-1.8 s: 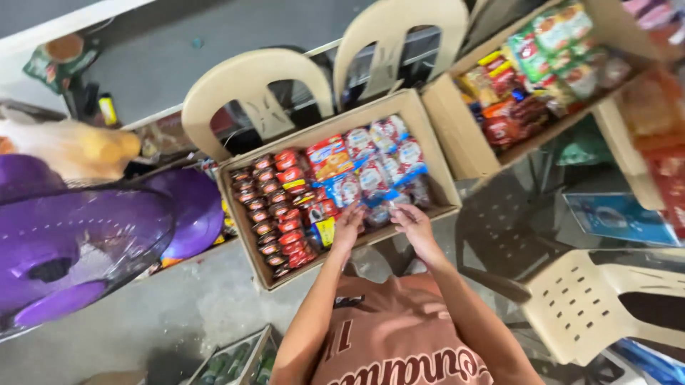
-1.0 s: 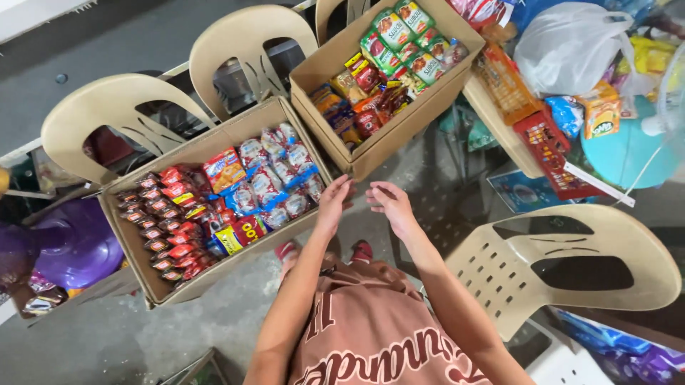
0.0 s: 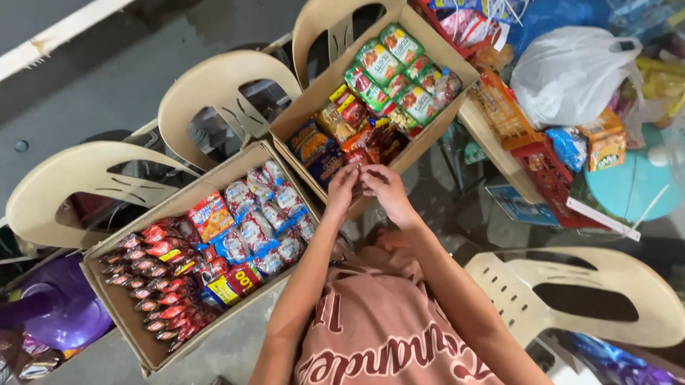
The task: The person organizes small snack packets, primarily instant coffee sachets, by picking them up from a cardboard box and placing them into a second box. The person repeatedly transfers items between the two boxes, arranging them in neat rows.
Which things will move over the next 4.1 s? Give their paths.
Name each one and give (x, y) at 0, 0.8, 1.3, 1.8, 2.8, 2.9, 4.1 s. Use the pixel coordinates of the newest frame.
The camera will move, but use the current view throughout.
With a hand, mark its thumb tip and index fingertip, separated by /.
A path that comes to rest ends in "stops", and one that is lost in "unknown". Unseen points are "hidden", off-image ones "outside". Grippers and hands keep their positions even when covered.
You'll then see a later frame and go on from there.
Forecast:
red Nescafe sachet with yellow top strip: hidden hidden (388, 112) (378, 100) (278, 252) (273, 265) (218, 323)
left hand: (354, 171)/(359, 162) (367, 129)/(363, 126) (380, 122)/(374, 116) (372, 121)/(364, 123) (285, 259)/(283, 260) (280, 272)/(279, 272) (232, 319)/(222, 316)
right hand: (366, 174)/(362, 169) (388, 110)/(382, 109) (399, 117)/(390, 115) (373, 99)/(371, 100) (290, 242)/(287, 243) (285, 255)/(281, 255) (228, 314)/(226, 307)

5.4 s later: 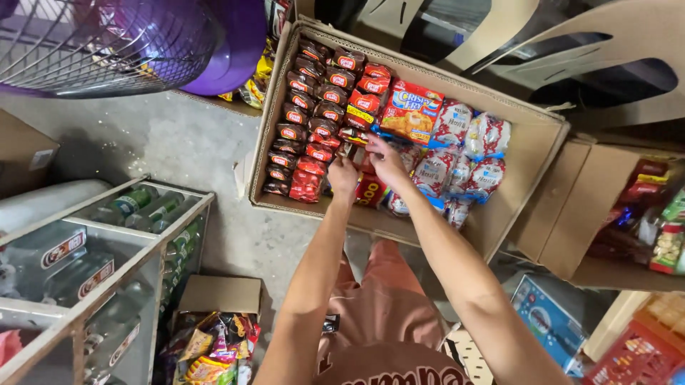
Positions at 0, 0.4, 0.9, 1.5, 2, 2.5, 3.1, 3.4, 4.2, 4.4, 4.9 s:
red Nescafe sachet with yellow top strip: (354, 140) (355, 140) (358, 135) (334, 132) stops
left hand: (345, 157)/(348, 157) (352, 140)/(357, 150) (351, 130)/(361, 137) (366, 165)/(371, 167) (431, 210)/(436, 202) (516, 271)/(518, 267) (615, 357)/(610, 348) (640, 373)/(635, 363) outside outside outside
right hand: (370, 154)/(367, 134) (375, 149)/(368, 132) (374, 157)/(377, 127) (383, 179)/(395, 160) (446, 238)/(455, 217) (538, 314)/(546, 295) outside/(635, 378) outside outside outside outside

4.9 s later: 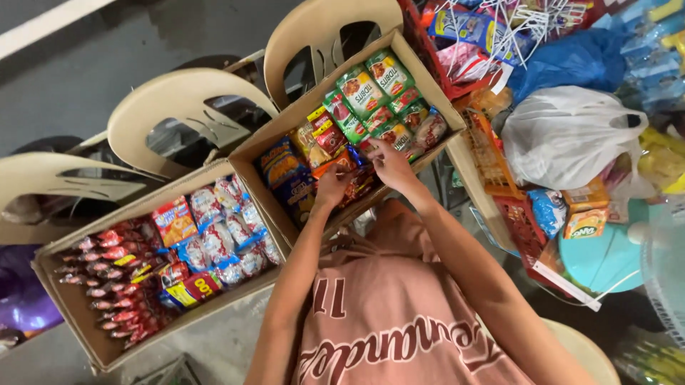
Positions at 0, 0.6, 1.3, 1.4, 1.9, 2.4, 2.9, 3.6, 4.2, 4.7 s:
red Nescafe sachet with yellow top strip: hidden (364, 170) (355, 151) (357, 150) (346, 171) (308, 232) (239, 352) outside outside outside
left hand: (351, 174)/(345, 170) (350, 174)/(357, 165) (346, 158)/(336, 156) (348, 158)/(336, 158) (347, 184)/(339, 185) (311, 234)/(311, 236) (244, 345)/(249, 341) outside outside outside
right hand: (375, 158)/(369, 139) (377, 171)/(368, 169) (370, 158)/(369, 145) (365, 158)/(368, 148) (352, 175)/(350, 171) (318, 223)/(315, 216) (257, 327)/(261, 324) outside outside (119, 379)/(121, 369)

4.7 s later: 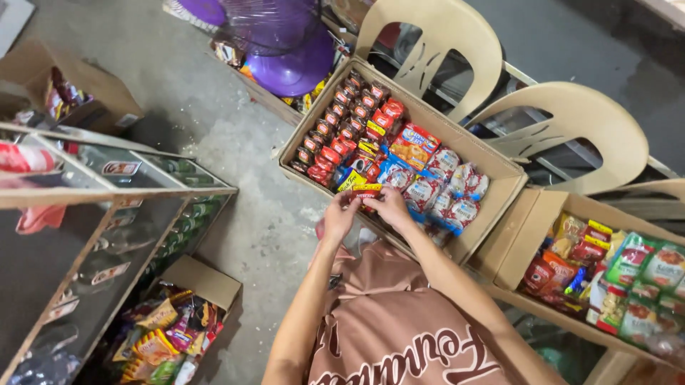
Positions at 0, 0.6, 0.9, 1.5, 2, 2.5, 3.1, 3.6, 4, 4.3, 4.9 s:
red Nescafe sachet with yellow top strip: (366, 194) (362, 160) (368, 163) (377, 159) (381, 156) (368, 143) stops
left hand: (358, 199)/(351, 192) (354, 160)/(359, 160) (363, 164)/(367, 165) (374, 160)/(377, 160) (374, 153)/(376, 157) (364, 164)/(367, 166) (396, 198)/(402, 199) (479, 269)/(486, 270) (537, 325)/(543, 323) (585, 334)/(591, 332) (628, 284)/(630, 286)
right hand: (364, 201)/(367, 197) (364, 167)/(364, 155) (381, 174)/(385, 161) (381, 174)/(387, 157) (382, 161)/(389, 158) (377, 177)/(384, 173) (407, 216)/(412, 213) (491, 306)/(493, 296) (544, 356)/(547, 345) (585, 362)/(585, 351) (674, 332)/(669, 322)

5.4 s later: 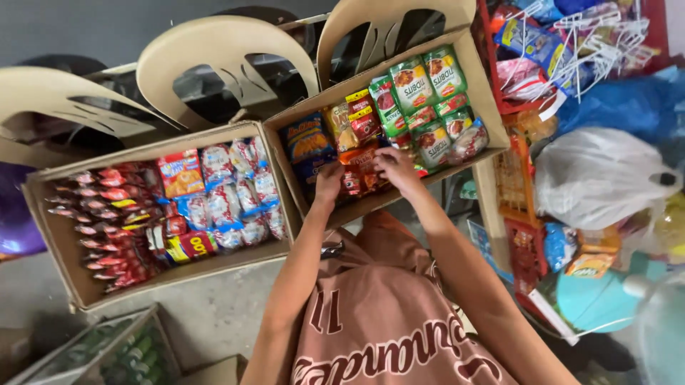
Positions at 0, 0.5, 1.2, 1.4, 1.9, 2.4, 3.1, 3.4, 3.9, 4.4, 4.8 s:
plain red Nescafe sachet: (352, 182) (361, 181) (354, 169) (345, 174) (321, 189) (301, 192) (304, 204) (311, 226) (279, 268) (238, 282) (186, 277)
left hand: (342, 166)/(344, 162) (355, 174)/(339, 170) (347, 174)/(345, 175) (343, 191)/(336, 190) (324, 214)/(303, 210) (292, 218)/(278, 207) (293, 228)/(289, 220) (301, 247)/(299, 235) (273, 290)/(268, 277) (225, 300)/(221, 284) (172, 288)/(168, 276)
right hand: (377, 158)/(375, 153) (367, 167)/(367, 160) (361, 169)/(356, 167) (353, 179)/(345, 178) (323, 195)/(320, 195) (300, 199)/(298, 196) (307, 219)/(307, 210) (316, 239)/(317, 233) (286, 289)/(286, 279) (244, 296)/(245, 288) (180, 284)/(182, 276)

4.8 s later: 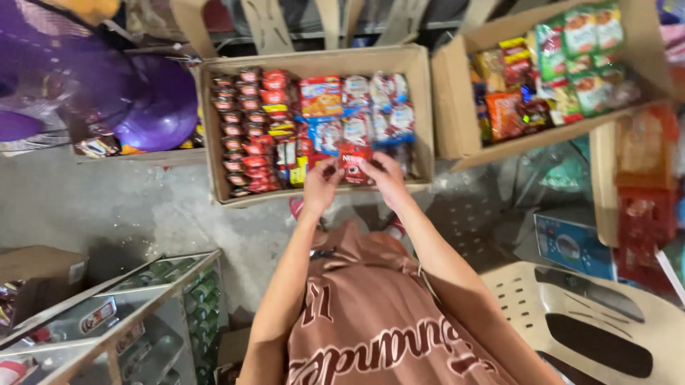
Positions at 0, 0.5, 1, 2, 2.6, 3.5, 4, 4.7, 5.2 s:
plain red Nescafe sachet: (355, 164) (319, 148) (318, 153) (290, 134) (294, 133) (283, 142) stops
left hand: (342, 171)/(338, 159) (306, 163)/(305, 158) (309, 153)/(296, 148) (299, 152)/(288, 139) (303, 148)/(298, 141) (343, 172)/(345, 163) (446, 158)/(447, 149) (528, 156)/(529, 148) (541, 121)/(543, 112)
right hand: (362, 162)/(360, 158) (327, 156)/(329, 151) (327, 162)/(329, 157) (302, 142)/(307, 133) (300, 144)/(308, 128) (370, 173)/(375, 162) (465, 173)/(468, 161) (539, 164)/(539, 156) (557, 124)/(557, 116)

